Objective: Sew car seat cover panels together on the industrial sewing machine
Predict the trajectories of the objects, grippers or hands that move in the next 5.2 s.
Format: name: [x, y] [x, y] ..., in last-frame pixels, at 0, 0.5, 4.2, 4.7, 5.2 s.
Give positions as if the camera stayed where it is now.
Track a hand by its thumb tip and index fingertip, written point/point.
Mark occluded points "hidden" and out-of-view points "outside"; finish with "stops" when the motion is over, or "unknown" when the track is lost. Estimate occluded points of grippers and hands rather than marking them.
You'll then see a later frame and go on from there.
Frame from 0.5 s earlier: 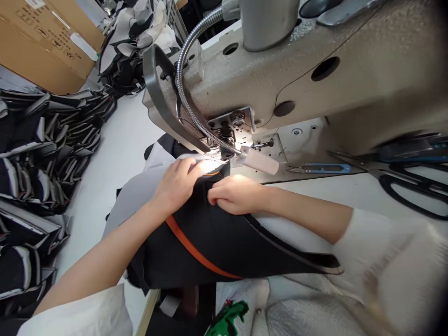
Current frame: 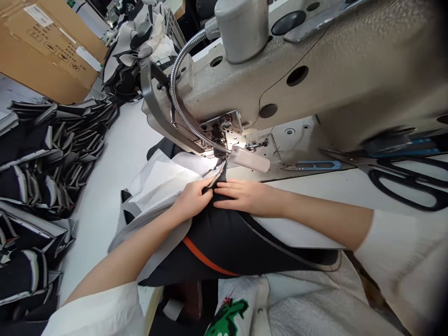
black and grey seat cover with orange stripe and white lining: [203, 229] [205, 232] [217, 219] stops
left hand: [212, 189]/[219, 179] [217, 188]/[227, 185] [214, 186]/[223, 168] [216, 183]/[226, 167] [218, 181]/[223, 165]

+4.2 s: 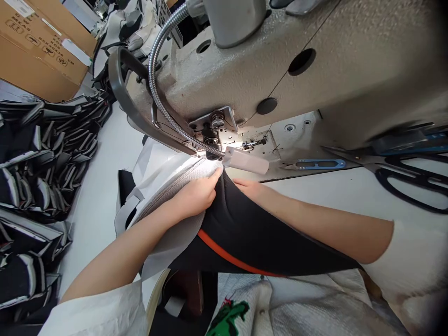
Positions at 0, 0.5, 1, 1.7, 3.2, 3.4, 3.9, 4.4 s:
black and grey seat cover with orange stripe and white lining: [214, 222] [212, 221] [212, 219] [191, 228] [196, 229] [198, 226] [195, 225] [181, 227]
left hand: [210, 188]/[220, 167] [212, 184]/[223, 166] [215, 181]/[220, 164] [203, 187]/[217, 165] [207, 190]/[217, 168] [211, 187]/[220, 167] [212, 179]/[220, 163] [144, 229]/[154, 204]
right hand: [232, 192]/[221, 196] [251, 187]/[234, 194] [255, 186]/[235, 194] [239, 204]/[228, 191] [234, 206]/[225, 205] [236, 203]/[226, 202] [238, 229]/[214, 223] [251, 268]/[220, 275]

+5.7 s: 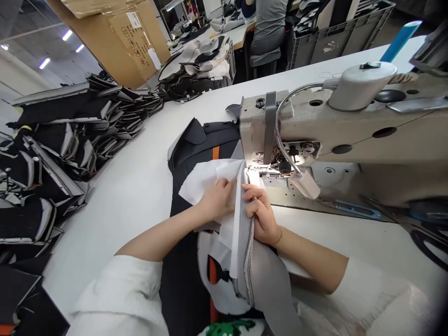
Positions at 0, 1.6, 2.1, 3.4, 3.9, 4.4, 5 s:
black and grey seat cover with orange stripe and white lining: [210, 229] [224, 233] [223, 227] [222, 232] stops
left hand: [233, 197]/[234, 189] [242, 191]/[257, 187] [238, 185]/[244, 178] [245, 183]/[239, 189] [252, 184]/[248, 181] [248, 183]/[244, 186] [250, 183]/[244, 179]

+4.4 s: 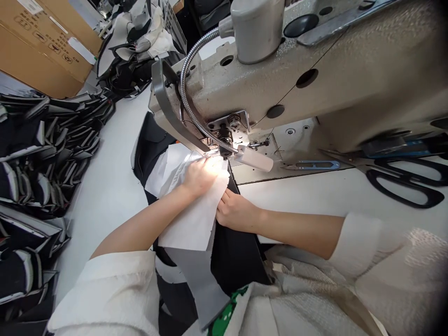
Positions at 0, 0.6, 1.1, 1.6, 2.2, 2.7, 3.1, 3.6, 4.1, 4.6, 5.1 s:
left hand: [215, 167]/[213, 171] [216, 167]/[211, 164] [213, 166]/[212, 166] [215, 178]/[220, 176] [220, 174]/[220, 160] [221, 176]/[222, 162] [217, 173]/[222, 163] [225, 189]/[224, 166] [228, 188]/[223, 165] [230, 195]/[224, 169] [208, 186]/[220, 165]
right hand: [221, 204]/[218, 205] [220, 205]/[217, 205] [220, 204]/[217, 204] [219, 208]/[216, 204] [220, 208]/[216, 203] [220, 209]/[217, 203] [221, 212]/[219, 207] [238, 174]/[228, 169] [238, 174]/[225, 164] [257, 222]/[239, 211] [235, 215]/[227, 210]

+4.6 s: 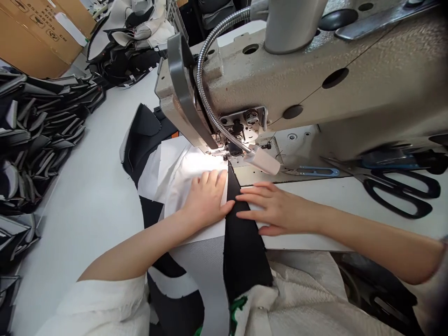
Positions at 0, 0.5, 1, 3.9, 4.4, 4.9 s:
black and grey seat cover with orange stripe and white lining: [193, 238] [188, 226] [187, 220] hidden [190, 210] [181, 207]
left hand: [229, 197]/[224, 170] [206, 187]/[220, 165] [213, 185]/[229, 167] unknown
right hand: [256, 226]/[238, 214] [233, 218]/[225, 212] unknown

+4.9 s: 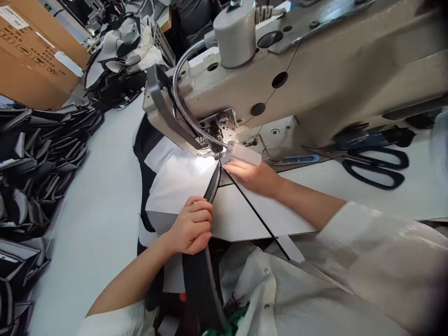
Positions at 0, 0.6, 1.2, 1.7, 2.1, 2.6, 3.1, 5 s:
black and grey seat cover with orange stripe and white lining: [178, 205] [182, 202] [187, 200] [188, 199] [188, 222] [186, 222] [190, 214] [192, 217]
white strip with black edge: hidden [239, 221] [230, 222] [230, 221] [229, 223] [235, 240] [241, 236] hidden
left hand: [214, 231]/[207, 236] [210, 226]/[202, 234] [213, 225]/[204, 232] [217, 226]/[207, 233] [213, 189]/[213, 176] [202, 190]/[211, 168] [216, 175]/[224, 164] unknown

